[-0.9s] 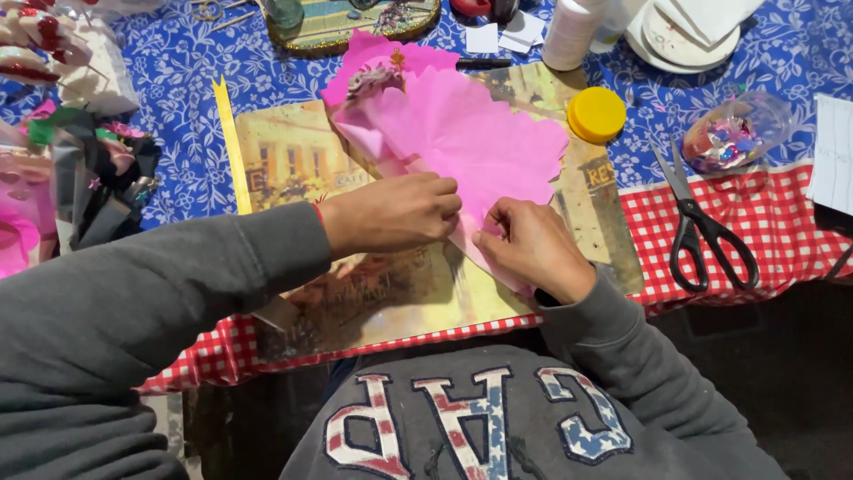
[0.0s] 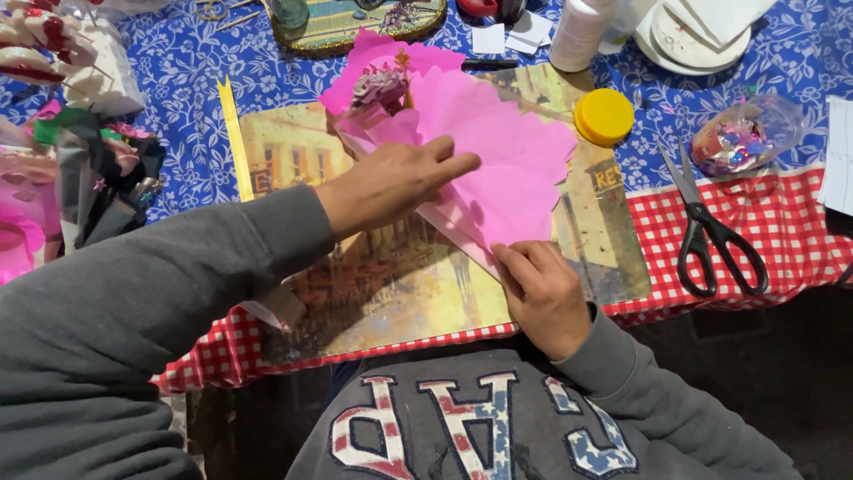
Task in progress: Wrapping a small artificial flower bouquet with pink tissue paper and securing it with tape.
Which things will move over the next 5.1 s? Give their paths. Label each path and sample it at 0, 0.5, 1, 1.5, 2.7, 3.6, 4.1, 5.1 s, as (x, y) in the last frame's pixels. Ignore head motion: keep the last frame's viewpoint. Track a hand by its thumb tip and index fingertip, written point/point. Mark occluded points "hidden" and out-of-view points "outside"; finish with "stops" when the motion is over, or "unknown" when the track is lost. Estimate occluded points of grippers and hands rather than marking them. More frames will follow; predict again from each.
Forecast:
flower bouquet in pink tissue paper: (456, 155) (456, 154) (456, 152) (450, 151) (452, 159) (453, 158) (451, 160) (438, 171)
left hand: (445, 189)/(458, 165) (442, 193)/(438, 192) (440, 225)/(426, 202) (430, 208)/(406, 196) (420, 131)/(428, 105) (374, 118)/(378, 114) (388, 394)/(418, 355) (429, 285)/(436, 250)
right hand: (500, 266)/(496, 245) (506, 278)/(498, 251) (510, 287)/(497, 253) (471, 272)/(473, 238) (481, 274)/(475, 245) (482, 275)/(476, 244) (480, 274)/(475, 245) (439, 317)/(440, 273)

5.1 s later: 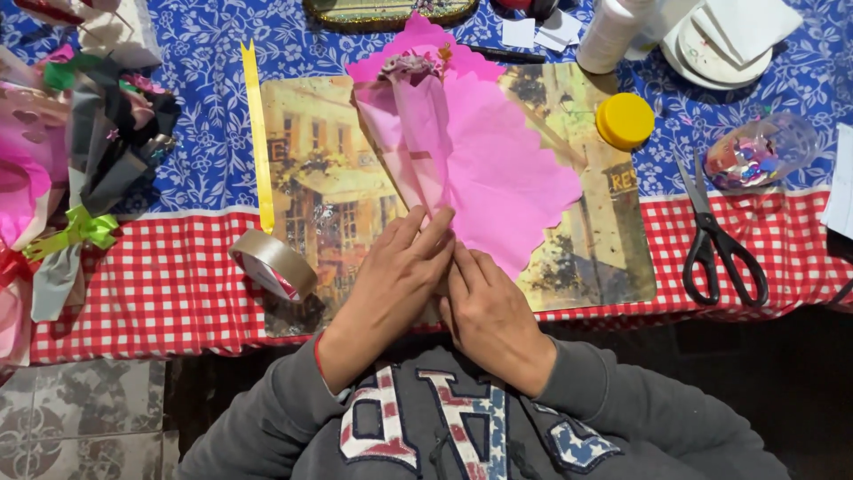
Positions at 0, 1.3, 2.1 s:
right hand: (447, 300)/(451, 256) (450, 213)/(438, 194) (466, 292)/(450, 254)

